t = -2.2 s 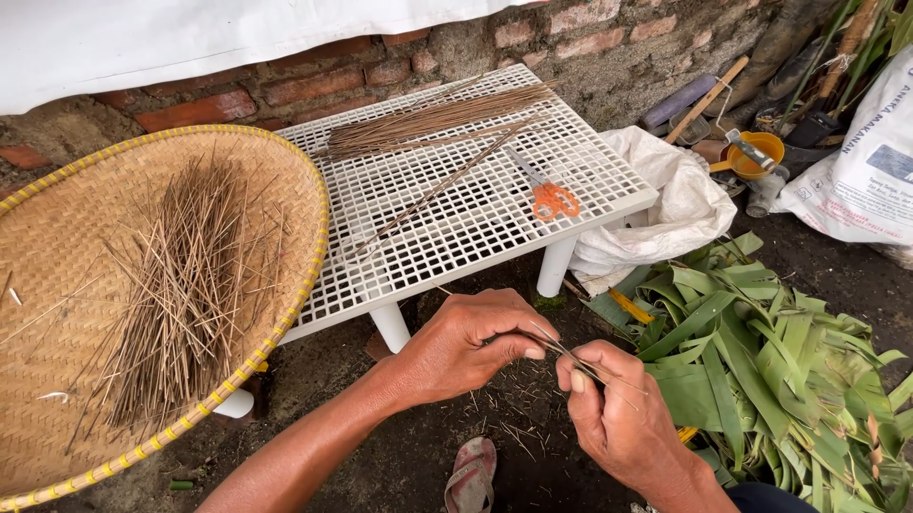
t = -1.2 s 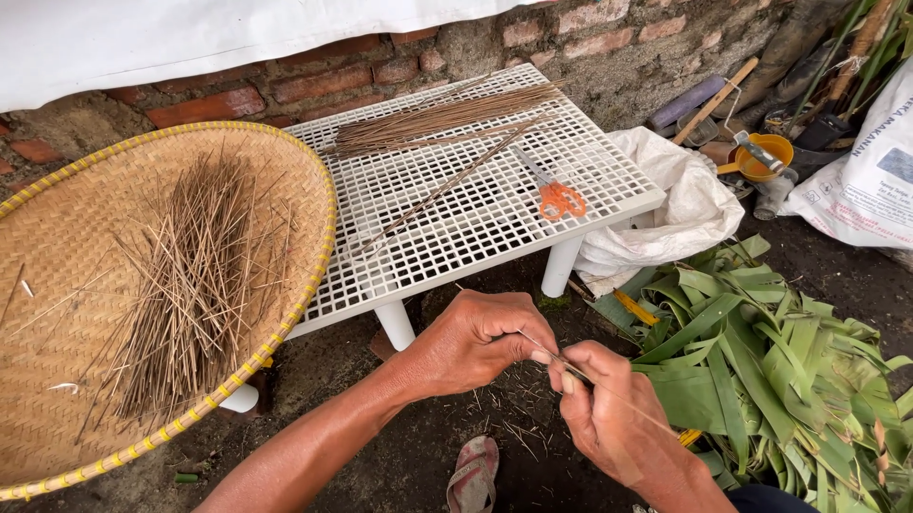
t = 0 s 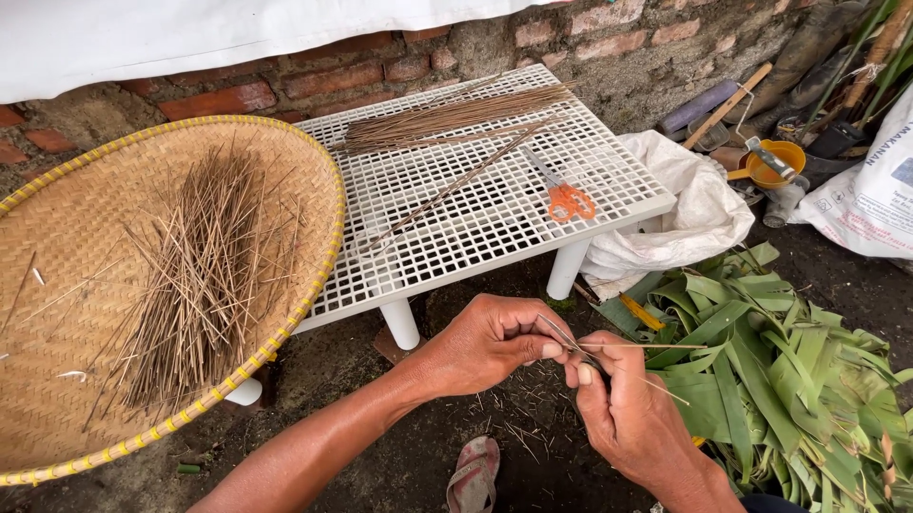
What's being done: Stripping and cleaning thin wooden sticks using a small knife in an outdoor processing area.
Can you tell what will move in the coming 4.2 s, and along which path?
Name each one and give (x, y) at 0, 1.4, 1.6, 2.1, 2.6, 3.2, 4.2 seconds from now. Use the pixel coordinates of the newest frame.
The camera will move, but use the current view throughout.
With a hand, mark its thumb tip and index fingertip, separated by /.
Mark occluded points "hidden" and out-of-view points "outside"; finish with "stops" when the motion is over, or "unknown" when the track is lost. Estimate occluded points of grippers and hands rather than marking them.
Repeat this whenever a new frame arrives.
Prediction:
small black-handled knife: (578, 351) (569, 348) (571, 349) (571, 362) (605, 303) (568, 348) (557, 361)
short thin wooden stick: (585, 346) (599, 347) (591, 344) (572, 356) (484, 320) (491, 314) (474, 287)
left hand: (559, 350)/(571, 349) (563, 363)/(568, 360) (567, 359)/(569, 359) (564, 365)/(565, 363) (494, 283)/(494, 275) (481, 262)/(481, 253) (441, 229)/(438, 223)
right hand: (580, 375)/(589, 346) (584, 363)/(580, 397) (586, 365)/(584, 400) (585, 372)/(570, 396) (606, 331)/(594, 345) (538, 375)/(528, 358) (529, 396)/(524, 394)

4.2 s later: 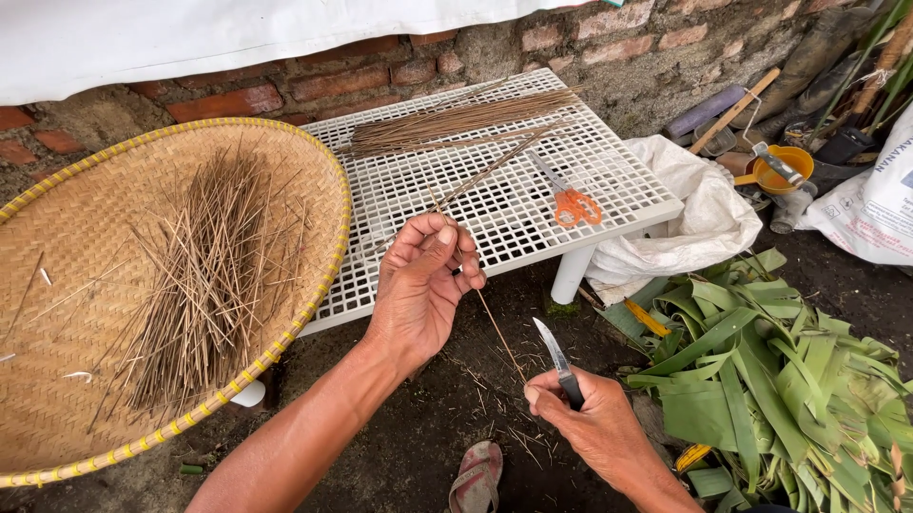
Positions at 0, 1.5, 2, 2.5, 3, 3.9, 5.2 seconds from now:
small black-handled knife: (561, 366) (644, 345) (630, 346) (623, 348) (622, 350) (597, 354) (572, 362)
short thin wooden stick: (479, 292) (511, 333) (498, 318) (470, 314) (471, 316) (467, 335) (513, 331)
left hand: (447, 234)/(444, 228) (547, 353)/(560, 351) (541, 347)/(552, 337) (543, 355)/(555, 350) (545, 355)/(553, 350) (557, 367)/(557, 361) (557, 370)/(560, 369)
right hand: (533, 401)/(527, 400) (593, 360)/(589, 348) (585, 368)/(581, 355) (580, 370)/(577, 359) (576, 373)/(574, 359) (582, 368)/(587, 365) (586, 399)/(584, 366)

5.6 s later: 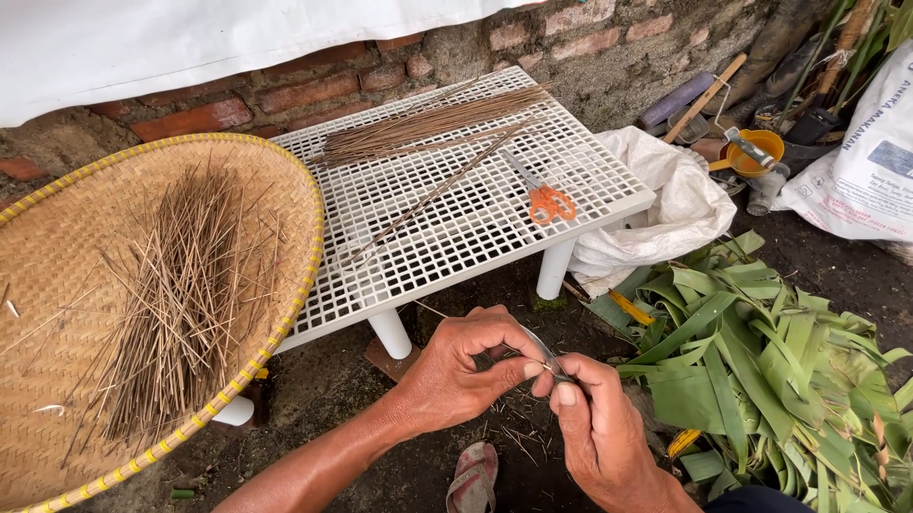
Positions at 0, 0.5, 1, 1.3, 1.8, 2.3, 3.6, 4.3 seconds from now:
small black-handled knife: (549, 358) (549, 358) (554, 378) (557, 383) (548, 370) (552, 371) (562, 350) (557, 347)
short thin wooden stick: (485, 336) (486, 340) (485, 340) (484, 341) (481, 335) (501, 348) (537, 349) (569, 355)
left hand: (536, 370)/(539, 370) (538, 367)/(538, 369) (534, 372)/(534, 374) (529, 375)/(531, 378) (534, 369)/(539, 374) (524, 368)/(530, 371) (520, 352)/(520, 354) (521, 355)/(523, 355)
right hand: (560, 396)/(563, 365) (560, 394)/(563, 364) (554, 393)/(562, 366) (554, 394)/(546, 388) (558, 387)/(554, 375) (556, 388)/(545, 375) (568, 378)/(569, 354) (561, 380)/(570, 345)

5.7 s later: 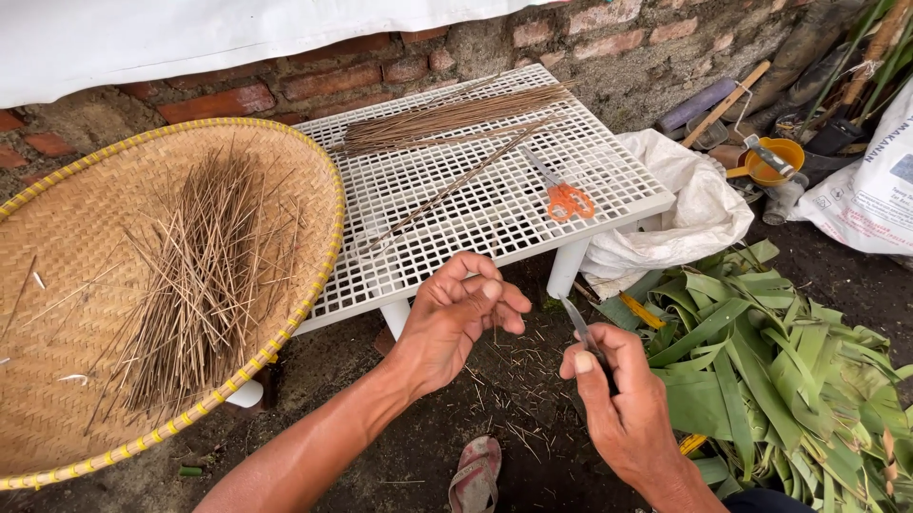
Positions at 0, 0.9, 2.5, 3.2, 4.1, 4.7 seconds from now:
small black-handled knife: (586, 336) (600, 331) hidden (599, 303) (616, 295) (633, 293)
long thin wooden stick: (459, 181) (459, 181) (459, 181) (459, 181) (475, 173) (470, 165)
left hand: (495, 290)/(497, 278) (490, 308)/(489, 303) (84, 282)/(58, 312) (294, 206)/(277, 193) (396, 221)/(395, 222) (391, 198)/(393, 194)

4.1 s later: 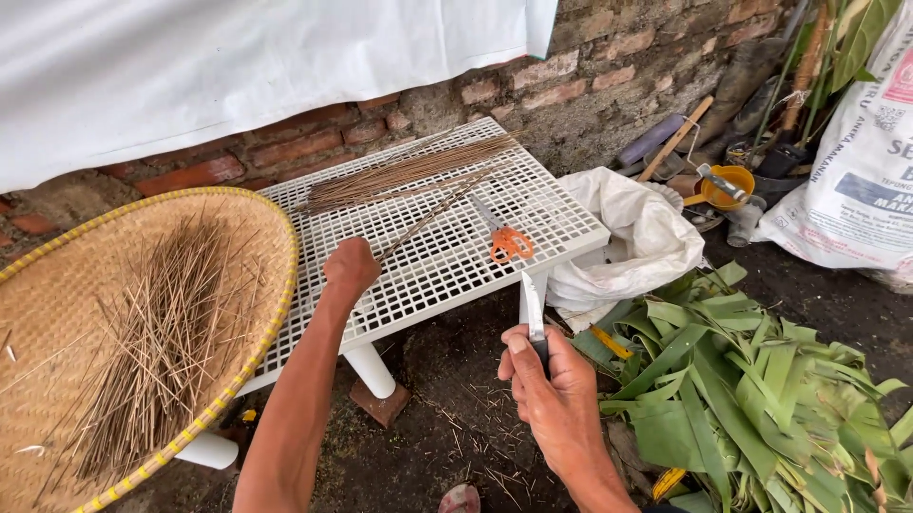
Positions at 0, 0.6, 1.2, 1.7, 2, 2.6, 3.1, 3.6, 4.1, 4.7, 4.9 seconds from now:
small black-handled knife: (535, 318) (547, 314) (551, 311) (517, 327) (532, 341) (536, 360) (536, 362) (527, 354) stops
long thin wooden stick: (432, 212) (425, 205) (385, 206) (350, 198) (377, 187) (361, 287) (321, 283) (292, 265) (298, 281) (318, 263) (338, 258)
left hand: (358, 263)/(358, 264) (350, 241)/(352, 237) (305, 259)/(310, 266) (394, 264)/(390, 261) (431, 269)/(428, 265) (479, 361)/(487, 355) (470, 362)/(485, 354) (480, 360)/(478, 361) (486, 357)/(480, 362) (485, 354)/(476, 361) (477, 364)/(480, 362)
right hand: (511, 346)/(502, 342) (523, 342)/(514, 338) (529, 337)/(520, 333) (496, 354)/(485, 340) (503, 366)/(495, 354) (508, 375)/(506, 363) (505, 380)/(506, 354) (506, 377)/(508, 373) (509, 365)/(516, 368) (507, 368)/(506, 359) (508, 372)/(505, 367)

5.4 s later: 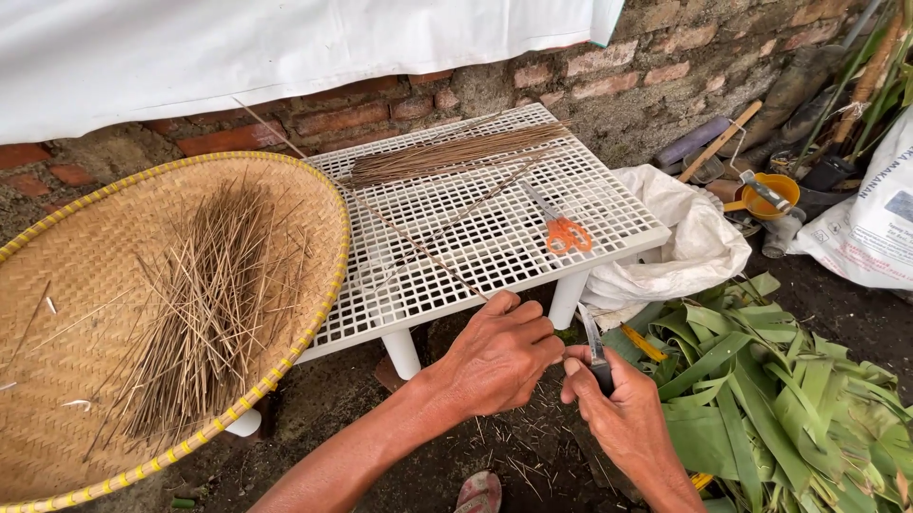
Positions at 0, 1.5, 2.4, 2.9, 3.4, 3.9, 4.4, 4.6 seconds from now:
small black-handled knife: (596, 352) (607, 354) (638, 363) (593, 385) (594, 382) (604, 356) (625, 353) (625, 367)
long thin wooden stick: (399, 231) (434, 233) (459, 237) (403, 277) (411, 272) (366, 256) (382, 266) (407, 268)
left hand: (543, 361)/(544, 362) (557, 367)/(561, 361) (526, 316)/(537, 275) (564, 375)/(550, 375) (574, 376)/(545, 383) (579, 352)/(558, 356) (586, 352)/(568, 348) (576, 360)/(558, 368)
right hand: (570, 373)/(562, 359) (581, 376)/(565, 380) (607, 384)/(590, 379) (585, 398)/(583, 395) (580, 394)/(580, 403) (587, 368)/(579, 375) (600, 355)/(594, 352) (594, 374)/(591, 365)

